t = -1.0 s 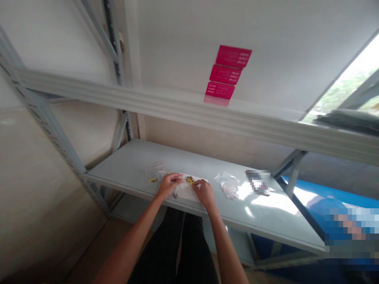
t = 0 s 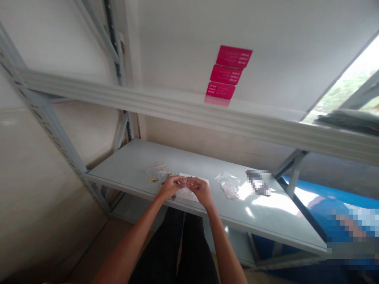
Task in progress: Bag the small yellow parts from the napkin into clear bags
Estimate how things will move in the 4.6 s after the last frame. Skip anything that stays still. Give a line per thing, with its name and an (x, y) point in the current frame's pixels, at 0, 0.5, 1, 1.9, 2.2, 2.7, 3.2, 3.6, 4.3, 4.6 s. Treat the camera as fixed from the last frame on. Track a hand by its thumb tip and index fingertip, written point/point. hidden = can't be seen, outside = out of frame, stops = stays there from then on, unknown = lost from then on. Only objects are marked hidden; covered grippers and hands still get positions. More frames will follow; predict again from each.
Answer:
right hand: (188, 184)/(186, 181) (202, 190)/(199, 190) (189, 183)/(187, 181) (199, 188)/(196, 190) (190, 185)/(189, 187) (198, 188)/(195, 187) (189, 184)/(187, 182) (188, 186)/(187, 184) stops

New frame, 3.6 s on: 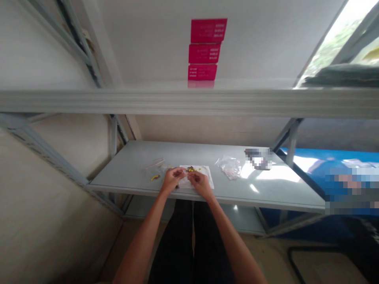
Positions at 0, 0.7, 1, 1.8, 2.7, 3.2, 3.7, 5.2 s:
small clear zip bag: (182, 181) (182, 181) (182, 182) (183, 181) (183, 183) (184, 182) (183, 178) (160, 167)
left hand: (186, 174)/(185, 170) (184, 172)/(184, 173) (184, 173)/(184, 174) (184, 172)/(183, 174) (187, 174)/(185, 176) (184, 173)/(182, 176) (177, 169)/(179, 167) (190, 174)/(186, 161)
right hand: (188, 176)/(187, 175) (186, 173)/(185, 177) (186, 174)/(185, 177) (186, 174)/(185, 176) (187, 175)/(184, 179) (189, 173)/(187, 176) (199, 169)/(191, 177) (198, 164)/(195, 161)

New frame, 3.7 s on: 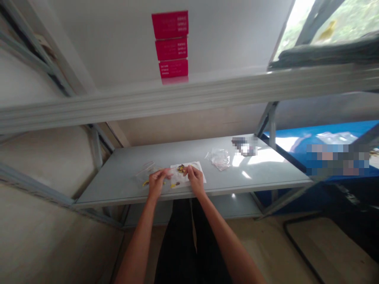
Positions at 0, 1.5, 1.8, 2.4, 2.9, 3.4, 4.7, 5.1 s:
small clear zip bag: (174, 178) (149, 171) stops
small clear zip bag: hidden (180, 165) (174, 175) (174, 176) stops
left hand: (167, 170)/(169, 167) (180, 173)/(175, 161) (173, 167)/(173, 166) (173, 171)/(171, 165) (176, 173)/(174, 166) (171, 169)/(171, 166) (170, 169)/(170, 166) (173, 171)/(172, 167)
right hand: (187, 166)/(182, 176) (186, 162)/(184, 159) (186, 164)/(185, 166) (181, 168)/(178, 169) (178, 169)/(176, 171) (183, 170)/(179, 171) (179, 174)/(176, 175) (177, 169)/(175, 170)

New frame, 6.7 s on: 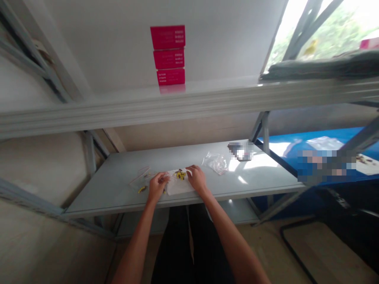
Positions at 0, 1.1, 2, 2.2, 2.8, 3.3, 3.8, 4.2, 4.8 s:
small clear zip bag: (169, 185) (170, 185) (170, 186) (171, 187) (176, 192) stops
left hand: (170, 176)/(169, 175) (171, 177)/(170, 176) (172, 177)/(171, 175) (173, 178)/(172, 175) (165, 174)/(171, 177) (172, 179)/(172, 179) (173, 181)/(173, 182) stops
right hand: (188, 171)/(184, 171) (190, 171)/(186, 168) (183, 177)/(181, 179) (177, 177)/(175, 179) (173, 183)/(177, 187) (176, 177)/(177, 175) (175, 178)/(175, 181) (174, 179)/(174, 182) (175, 178)/(176, 184)

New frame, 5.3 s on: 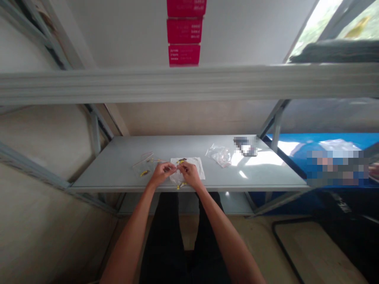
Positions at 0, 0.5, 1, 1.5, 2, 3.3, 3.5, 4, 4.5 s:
small clear zip bag: (179, 177) (178, 178) (165, 169) (154, 164) stops
small clear zip bag: hidden hidden hidden (219, 160) (219, 159) (175, 170) (175, 171) (170, 171) (170, 172)
left hand: (177, 169)/(175, 170) (177, 168)/(176, 169) (162, 160)/(164, 160) (151, 162)/(146, 155) (156, 161)/(154, 157) (176, 169)/(174, 162) (177, 170)/(176, 163) (173, 166)/(172, 162) (174, 167)/(173, 163)
right hand: (178, 165)/(179, 172) (179, 165)/(180, 171) (195, 159)/(192, 167) (220, 162)/(219, 161) (224, 156)/(224, 154) (183, 164)/(180, 165) (179, 168)/(176, 166) (182, 167)/(178, 167) (183, 167)/(179, 166)

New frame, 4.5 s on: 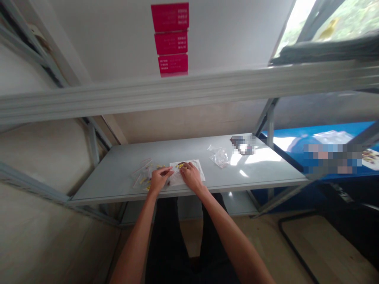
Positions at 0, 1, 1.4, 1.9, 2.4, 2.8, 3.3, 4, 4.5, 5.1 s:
right hand: (182, 171)/(178, 170) (187, 169)/(185, 168) (186, 169)/(184, 169) (181, 170)/(179, 171) (185, 170)/(183, 170) (181, 170)/(179, 168) (189, 167)/(186, 165) (180, 171)/(179, 172) (187, 170)/(181, 169) (187, 168)/(183, 168)

